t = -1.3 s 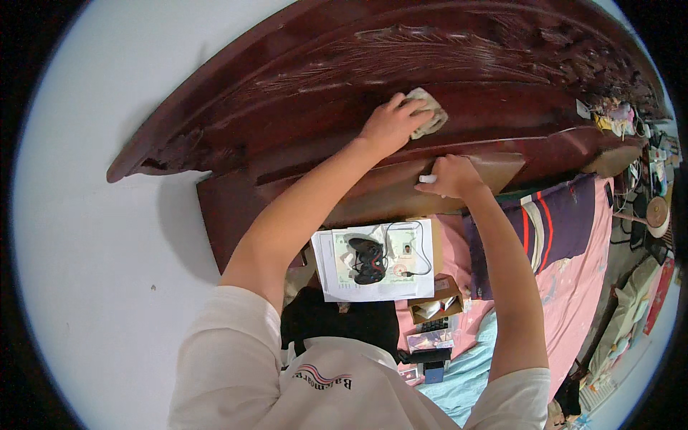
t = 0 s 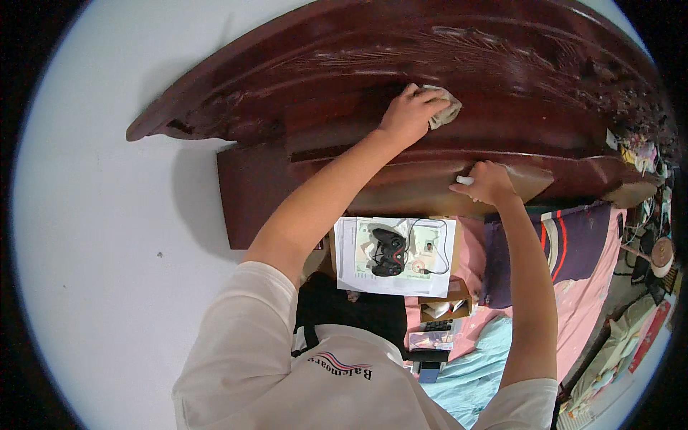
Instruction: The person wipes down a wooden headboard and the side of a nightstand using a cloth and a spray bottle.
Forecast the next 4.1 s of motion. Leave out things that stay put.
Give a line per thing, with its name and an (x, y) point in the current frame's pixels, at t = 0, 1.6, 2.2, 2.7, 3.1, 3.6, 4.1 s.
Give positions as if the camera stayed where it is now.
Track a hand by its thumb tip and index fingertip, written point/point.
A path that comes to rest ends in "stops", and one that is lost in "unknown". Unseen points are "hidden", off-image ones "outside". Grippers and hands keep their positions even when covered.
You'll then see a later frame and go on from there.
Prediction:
folded beige cloth: (441, 106) (365, 127) (459, 120) (290, 145) (253, 264) (265, 255) (269, 262)
small clear spray bottle: (466, 181) (472, 184) (473, 181) (481, 179) (482, 181) (432, 240) (324, 305)
left hand: (425, 114)/(449, 103) (345, 141)/(371, 138) (456, 137)/(463, 136) (285, 164)/(296, 146) (250, 266)/(249, 260) (258, 262)/(264, 255) (261, 265)/(267, 256)
right hand: (454, 187)/(478, 190) (457, 191)/(482, 191) (457, 193)/(483, 198) (465, 188)/(487, 196) (464, 183)/(483, 192) (415, 224)/(424, 234) (323, 292)/(323, 293)

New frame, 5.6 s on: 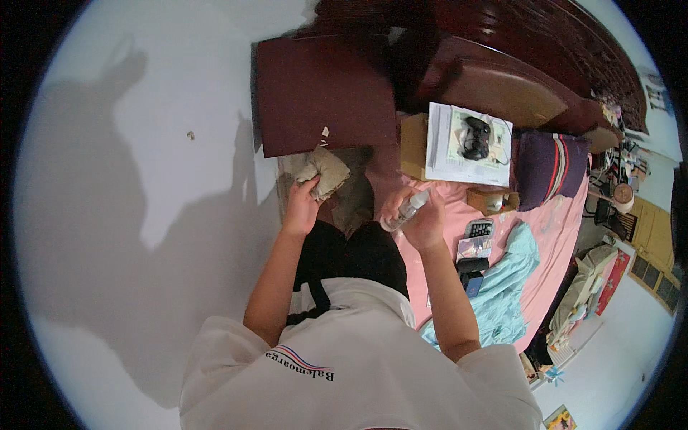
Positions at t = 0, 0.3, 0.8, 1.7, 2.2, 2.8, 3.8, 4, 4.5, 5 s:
folded beige cloth: (325, 172) (298, 169) (305, 182) (317, 183) (279, 174) (349, 160) (361, 127) (366, 132) (372, 136) (391, 154)
small clear spray bottle: (405, 211) (392, 151) (372, 121) (356, 124) (362, 149) (346, 126) (338, 127) (334, 130) (332, 138) (334, 153)
left hand: (313, 176)/(315, 166) (292, 174)/(289, 167) (301, 190)/(290, 181) (313, 191)/(306, 183) (288, 181)/(276, 174) (341, 175)/(341, 145) (353, 146)/(348, 130) (343, 144)/(345, 139) (339, 146)/(329, 143) (344, 155)/(344, 152)
right hand: (438, 180)/(403, 208) (405, 125)/(386, 148) (374, 99)/(369, 118) (358, 98)/(352, 121) (358, 126)/(358, 145) (342, 132)/(337, 126) (346, 142)/(359, 127) (358, 138)/(366, 129) (367, 141)/(375, 134) (391, 156)/(393, 153)

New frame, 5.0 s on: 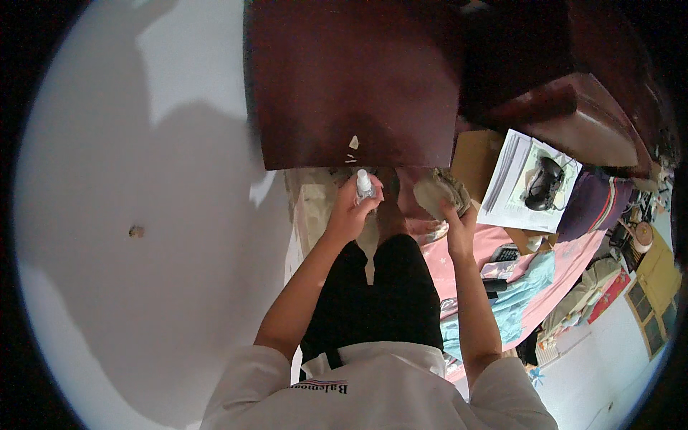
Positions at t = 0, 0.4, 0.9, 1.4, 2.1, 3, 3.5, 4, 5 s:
folded beige cloth: (442, 193) (447, 212) (451, 188) (443, 146) (290, 146) (442, 156) (455, 160) (350, 148) (383, 122)
small clear spray bottle: (365, 188) (402, 175) (374, 182) (322, 224) (317, 252) (338, 248) (335, 250) (323, 252) (321, 248)
left hand: (379, 195)/(379, 188) (405, 151)/(402, 186) (383, 162)/(379, 192) (316, 200)/(329, 222) (295, 239)/(325, 248) (327, 234)/(345, 248) (331, 232)/(343, 249) (322, 235)/(333, 250) (327, 237)/(331, 246)
right hand: (443, 201)/(444, 189) (450, 218)/(450, 205) (451, 191)/(458, 180) (433, 151)/(450, 145) (285, 159)/(292, 136) (442, 155)/(457, 150) (451, 156)/(465, 153) (346, 156)/(357, 143) (386, 125)/(396, 110)

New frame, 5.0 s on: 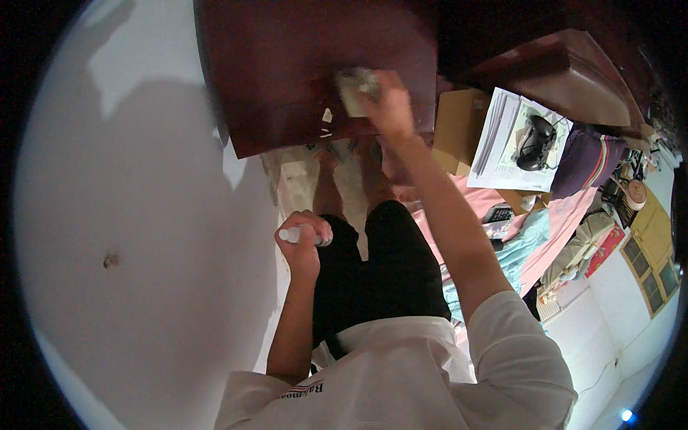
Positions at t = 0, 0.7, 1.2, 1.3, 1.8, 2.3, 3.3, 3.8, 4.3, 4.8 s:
folded beige cloth: (357, 90) (407, 74) (235, 98) (221, 108) (278, 68) (427, 37) (236, 50) (228, 54) outside outside
small clear spray bottle: (305, 235) (318, 188) (319, 213) (318, 213) (316, 204) (330, 178) (340, 184) (337, 184) (335, 183) (342, 182)
left hand: (309, 223)/(315, 231) (323, 186)/(320, 161) (329, 203)/(321, 185) (329, 202)/(320, 188) (326, 200)/(324, 195) (333, 176)/(327, 175) (336, 188)/(334, 180) (334, 189)/(329, 177) (334, 187)/(330, 178) (336, 188)/(334, 181)
right hand: (360, 93)/(369, 76) (397, 71)/(413, 62) (239, 115)/(239, 90) (227, 120)/(226, 97) (279, 71)/(285, 50) (424, 35)/(439, 25) (241, 61)/(245, 41) (234, 60)/(232, 39) outside outside

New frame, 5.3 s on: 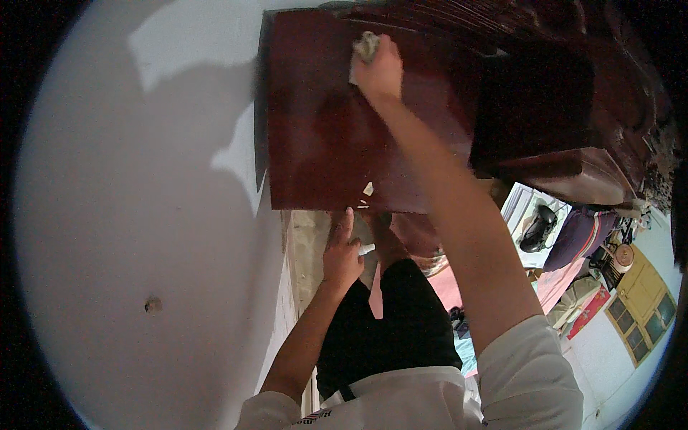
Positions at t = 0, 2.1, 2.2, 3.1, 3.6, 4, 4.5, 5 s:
folded beige cloth: (363, 54) (459, 120) (457, 126) (390, 110) (282, 10) (269, 87) (285, 213) (341, 59)
left hand: (357, 253)/(355, 251) (357, 252)/(356, 245) (357, 252)/(356, 244) (359, 254)/(356, 248) (364, 255)/(361, 248) (363, 254)/(358, 250) (366, 251)/(357, 220) (362, 257)/(359, 250)
right hand: (353, 58)/(371, 43) (474, 134)/(463, 112) (473, 141)/(461, 119) (405, 127)/(395, 98) (298, 15)/outside (287, 94)/(264, 90) (294, 235)/(286, 232) (341, 56)/(354, 49)

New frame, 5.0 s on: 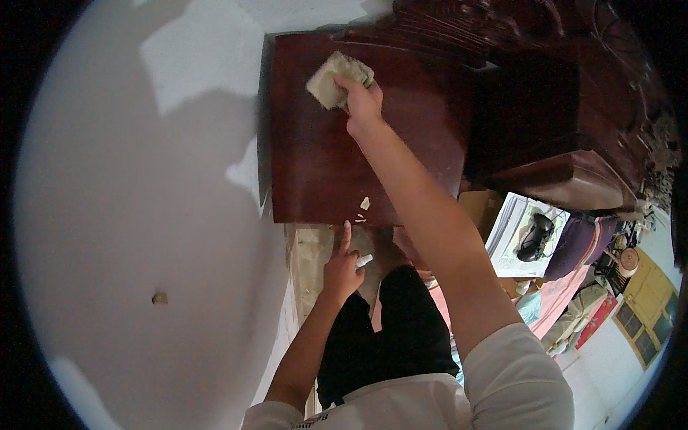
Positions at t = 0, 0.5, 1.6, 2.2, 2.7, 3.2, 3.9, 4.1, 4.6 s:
folded beige cloth: (338, 80) (336, 49) (468, 75) (390, 51) (286, 100) (298, 36) (326, 143) (359, 197) (418, 270)
small clear spray bottle: (362, 261) (362, 261) (359, 260) (364, 259) (366, 260) (365, 260) (359, 257) (337, 259) (345, 284)
left hand: (361, 270)/(358, 263) (359, 267)/(356, 262) (356, 268)/(353, 256) (359, 266)/(358, 259) (360, 267)/(357, 262) (363, 264)/(358, 260) (360, 261)/(355, 252) (349, 259)/(347, 257) (356, 281)/(355, 281)
right hand: (336, 77)/(349, 70) (334, 46)/(351, 55) (471, 72)/(480, 76) (390, 52)/(405, 55) (299, 98)/(286, 95) (317, 36)/(305, 25) (346, 156)/(324, 146) (378, 214)/(357, 203) (423, 278)/(422, 264)

